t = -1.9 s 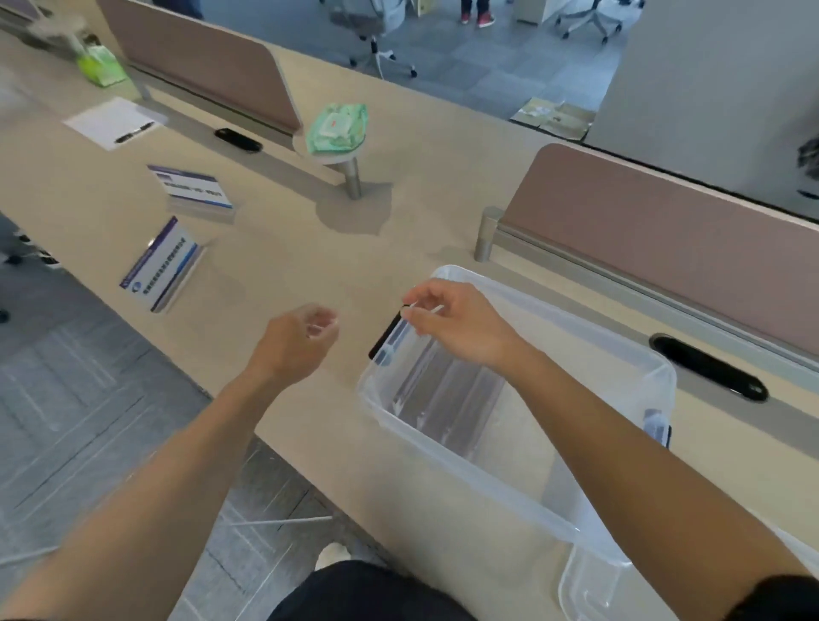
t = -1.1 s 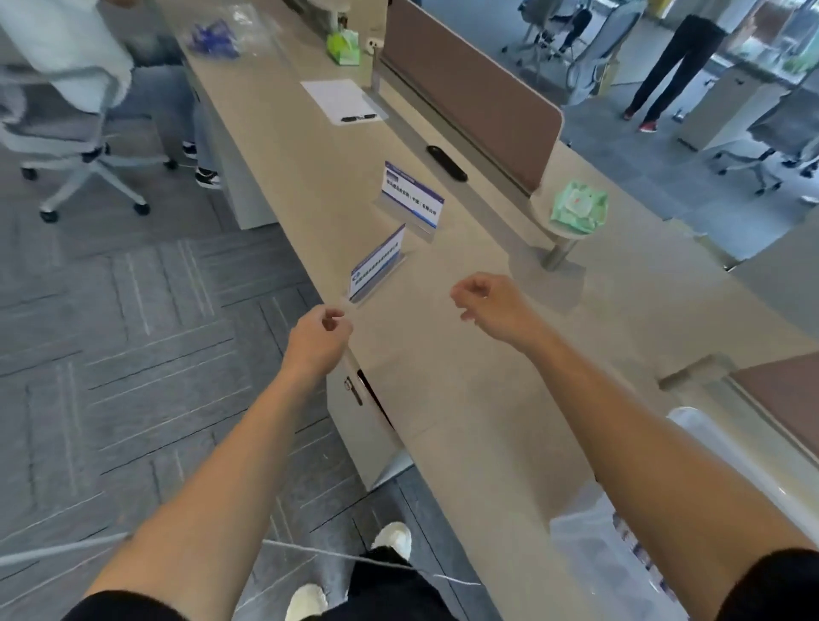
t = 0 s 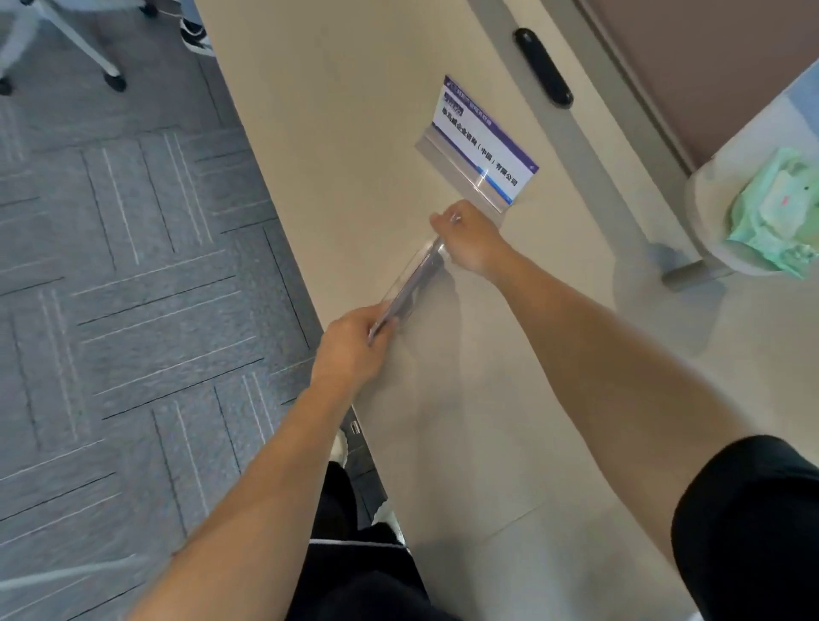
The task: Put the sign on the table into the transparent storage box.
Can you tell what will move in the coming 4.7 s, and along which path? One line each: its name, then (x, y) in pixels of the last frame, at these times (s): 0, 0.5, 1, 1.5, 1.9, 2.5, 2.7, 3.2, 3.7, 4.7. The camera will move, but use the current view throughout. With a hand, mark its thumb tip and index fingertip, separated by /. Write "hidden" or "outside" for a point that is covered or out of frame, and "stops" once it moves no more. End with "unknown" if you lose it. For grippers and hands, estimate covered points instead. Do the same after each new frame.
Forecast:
acrylic name sign with purple and white card: (409, 284) (465, 303) (612, 455) outside outside outside outside outside outside outside
left hand: (391, 315)/(397, 313) (433, 340)/(422, 362) (613, 590)/(558, 524) outside outside outside outside outside outside outside
right hand: (429, 215)/(439, 227) (508, 222)/(510, 222) (661, 372)/(635, 331) outside unknown

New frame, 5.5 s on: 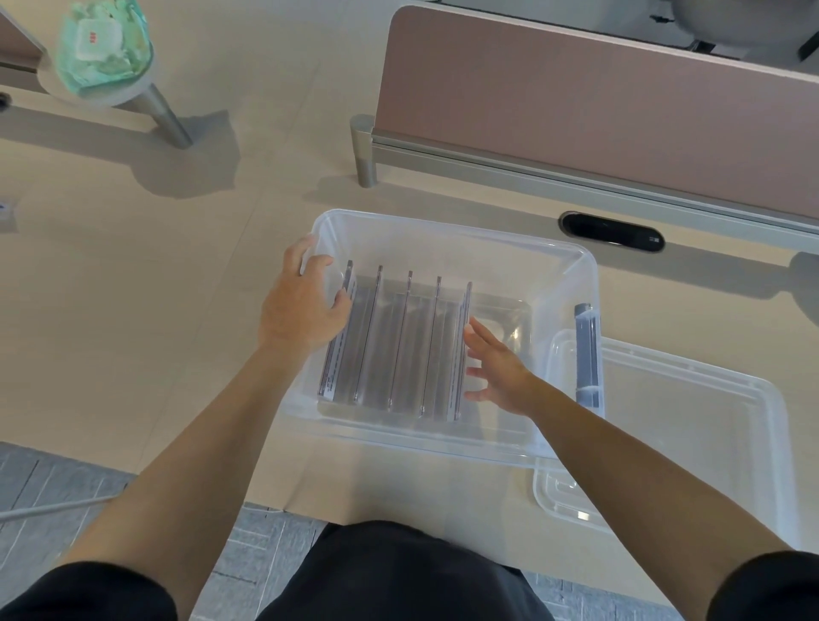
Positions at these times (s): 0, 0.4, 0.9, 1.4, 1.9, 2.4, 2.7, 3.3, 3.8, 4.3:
acrylic name sign with purple and white card: (5, 211) (5, 211) (5, 211) (5, 211) (5, 211) (5, 211) (5, 211) outside outside (84, 168)
left hand: (339, 293)/(328, 264) (338, 293)/(327, 264) (338, 294)/(327, 266) (307, 280)/(302, 261) outside outside outside outside outside outside
right hand: (462, 327)/(464, 318) (465, 323)/(466, 316) (467, 323)/(468, 316) (437, 283)/(434, 300) (55, 316)/(84, 327) outside outside outside outside outside

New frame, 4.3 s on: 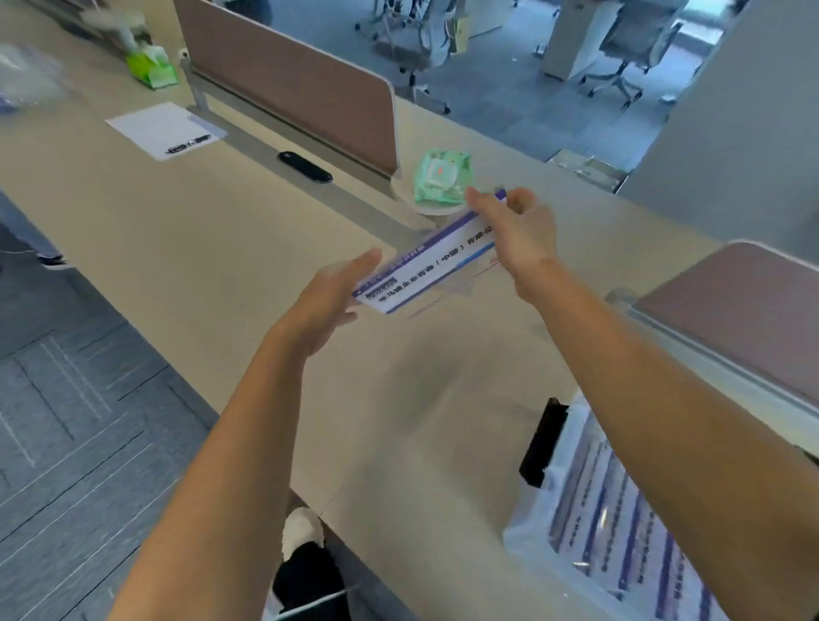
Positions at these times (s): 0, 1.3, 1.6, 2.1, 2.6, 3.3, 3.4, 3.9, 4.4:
acrylic name sign with purple and white card: (433, 259) outside (796, 569) (714, 576) (725, 587) (719, 580) (716, 577) (717, 575) (723, 574)
left hand: (381, 248)/(388, 272) outside (783, 537)/(748, 495) (772, 517)/(756, 487) (739, 493)/(737, 480) (613, 432)/(597, 382) stops
right hand: (466, 191)/(489, 213) outside outside (741, 558)/(752, 527) (755, 544)/(742, 531) (766, 549)/(734, 545) (760, 545)/(728, 540) (741, 579)/(749, 538) (742, 613)/(746, 548)

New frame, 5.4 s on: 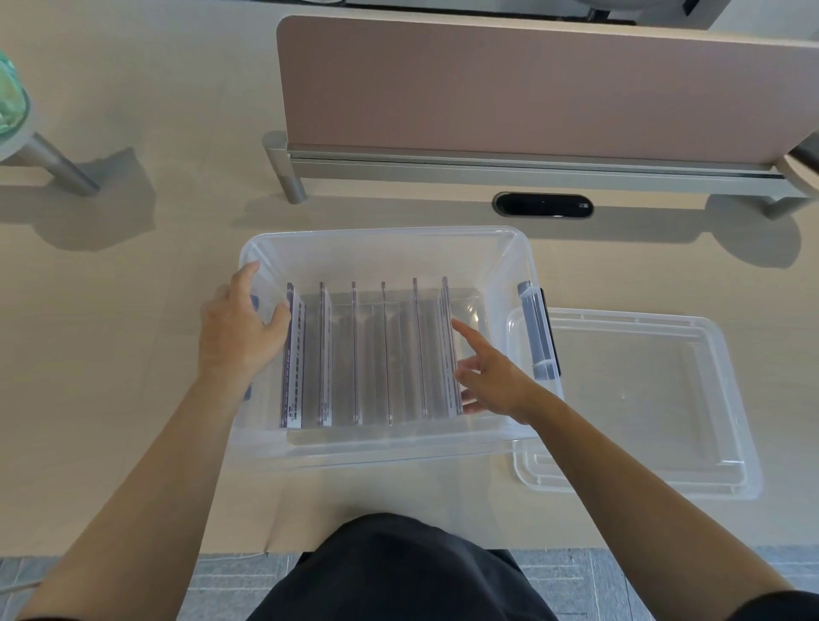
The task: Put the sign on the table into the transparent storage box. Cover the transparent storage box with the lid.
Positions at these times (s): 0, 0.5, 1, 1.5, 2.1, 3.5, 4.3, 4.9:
transparent plastic box lid: (633, 402) (633, 402) (633, 402) (633, 402) (654, 385) (697, 466) (810, 457) (588, 420)
left hand: (283, 302)/(254, 266) (292, 312)/(264, 275) (586, 299)/(576, 256) (591, 365)/(581, 311) (617, 341)/(599, 294) (682, 534)/(664, 495) (649, 426)/(615, 433) (375, 438)/(371, 445)
right hand: (456, 373)/(447, 321) (456, 364)/(450, 318) (637, 292)/(629, 280) (634, 355)/(627, 309) (666, 329)/(668, 293) (807, 476)/(803, 463) outside (737, 391)/(723, 396)

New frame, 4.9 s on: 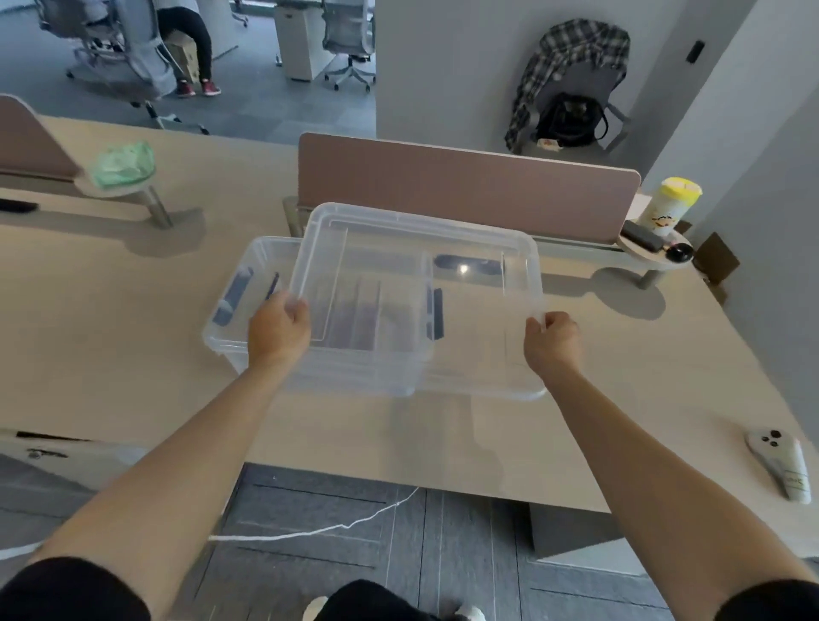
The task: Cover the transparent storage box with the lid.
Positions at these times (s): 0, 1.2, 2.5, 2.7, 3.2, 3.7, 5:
transparent plastic box lid: (417, 300) (327, 285) (333, 294) stops
left hand: (299, 301)/(297, 314) (263, 294)/(239, 275) (333, 290)/(330, 263) (336, 285)/(332, 257) (264, 269)/(237, 275) (278, 262)/(249, 275) (295, 272)/(246, 248)
right hand: (532, 321)/(534, 334) (416, 303)/(442, 299) (342, 294)/(351, 271) (345, 286)/(353, 263) (422, 286)/(446, 302) (407, 275)/(427, 297) (376, 275)/(427, 287)

